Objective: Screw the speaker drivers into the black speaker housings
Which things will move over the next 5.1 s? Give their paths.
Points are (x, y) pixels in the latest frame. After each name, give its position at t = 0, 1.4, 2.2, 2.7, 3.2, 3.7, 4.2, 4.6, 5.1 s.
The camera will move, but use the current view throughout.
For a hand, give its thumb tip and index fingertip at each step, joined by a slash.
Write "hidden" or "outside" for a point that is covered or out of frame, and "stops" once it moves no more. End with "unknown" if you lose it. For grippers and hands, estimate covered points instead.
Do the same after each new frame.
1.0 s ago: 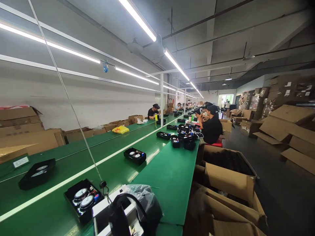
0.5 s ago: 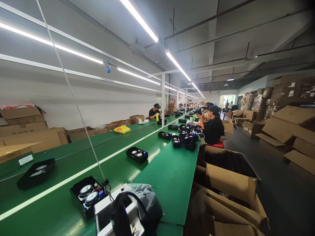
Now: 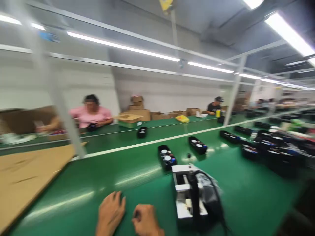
left hand: (125, 197)/(125, 195) outside outside outside outside outside outside outside outside
right hand: (133, 222)/(133, 220) outside outside outside outside outside outside outside outside

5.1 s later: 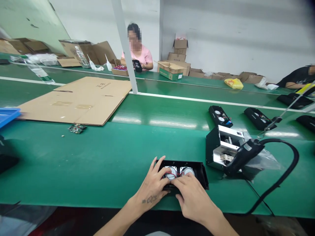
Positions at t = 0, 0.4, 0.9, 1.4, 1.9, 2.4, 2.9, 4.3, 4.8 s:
black speaker housing with two drivers: (182, 176) (176, 168) (177, 168) (177, 166) (183, 167) (180, 175) stops
black corded electric screwdriver: (244, 156) (244, 156) (244, 156) (244, 156) (244, 156) (242, 156) (283, 158) hidden hidden
left hand: (166, 187)/(172, 184) (174, 172)/(166, 167) (173, 174)/(165, 168) (173, 174)/(165, 168) (173, 179)/(168, 172) (169, 187)/(167, 184) (170, 181)/(170, 181) (175, 185)/(177, 181) (175, 183)/(177, 180)
right hand: (180, 195)/(170, 188) (176, 172)/(175, 167) (175, 175)/(174, 168) (175, 174)/(175, 169) (177, 176)/(171, 169) (233, 157)/(238, 155) (254, 147)/(262, 149) unknown

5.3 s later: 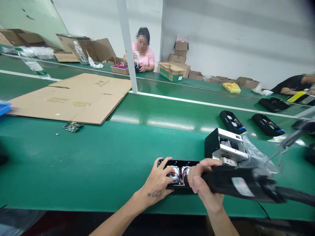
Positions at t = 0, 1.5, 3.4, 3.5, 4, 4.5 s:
black corded electric screwdriver: hidden (257, 174) hidden (196, 184) (268, 161) (267, 190)
left hand: (173, 189)/(172, 184) (173, 188)/(170, 185) (175, 185)/(179, 181) (175, 184)/(180, 178) (181, 190)/(184, 181) (185, 190)/(180, 186)

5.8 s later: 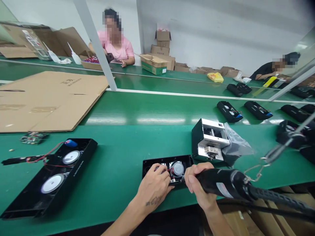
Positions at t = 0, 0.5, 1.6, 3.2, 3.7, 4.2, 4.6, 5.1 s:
black speaker housing with two drivers: (168, 171) (169, 172) (162, 179) (154, 106) (153, 108) stops
black speaker housing with two drivers: (57, 176) (57, 176) (57, 176) (57, 176) (57, 176) (124, 169) (160, 172) (166, 172)
black corded electric screwdriver: (229, 178) (228, 182) (224, 150) stops
small green circuit board with red wires: (21, 160) (21, 160) (21, 160) (21, 160) (21, 160) (21, 160) (143, 189) (164, 195)
left hand: (175, 186)/(169, 183) (168, 178)/(168, 170) (128, 187)/(145, 185) (151, 108)/(153, 110) (34, 168)/(31, 164) (114, 169)/(116, 160) (141, 197)/(144, 185) (152, 191)/(156, 183)

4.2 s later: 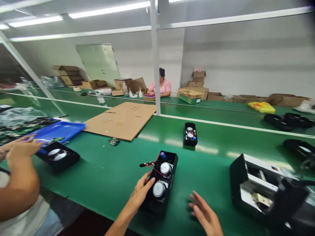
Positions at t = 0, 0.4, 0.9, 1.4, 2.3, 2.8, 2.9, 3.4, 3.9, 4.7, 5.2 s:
black speaker housing with two drivers: (161, 182) (192, 200) (199, 202) (199, 203) (198, 202) (198, 205) (198, 205) (201, 197) (195, 192) (197, 191) (198, 194)
small green circuit board with red wires: (147, 164) (176, 210) (198, 229) (200, 231) hidden hidden hidden hidden hidden hidden hidden
left hand: (156, 178)/(155, 171) (174, 217)/(177, 207) (184, 217)/(189, 210) (185, 208)/(187, 214) (185, 214)/(187, 198) (181, 219)/(191, 211) (181, 218)/(191, 210) (189, 214)/(187, 204) (191, 197)/(181, 185) (192, 200)/(183, 190) (191, 203)/(184, 193)
right hand: (193, 206)/(189, 191) (204, 197)/(188, 179) (220, 193)/(211, 183) outside/(194, 233) (202, 215)/(193, 215) (204, 217)/(191, 220) (203, 216)/(191, 220) (195, 204)/(189, 201) (191, 198)/(191, 189) (190, 199)/(187, 190) (191, 199)/(187, 189)

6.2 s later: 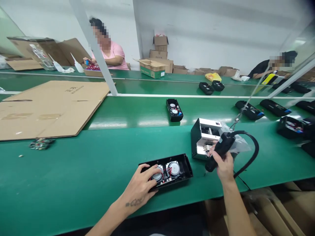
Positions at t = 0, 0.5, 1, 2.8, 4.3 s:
black corded electric screwdriver: (220, 150) (240, 138) (224, 169) (183, 171) (239, 140)
left hand: (157, 186)/(156, 187) (161, 185)/(162, 183) (163, 188)/(163, 184) (162, 183)/(167, 179) (176, 181)/(169, 180)
right hand: (210, 150)/(212, 144) (222, 131)/(227, 137) (199, 166)/(201, 164) (160, 176)/(166, 172) (217, 135)/(224, 138)

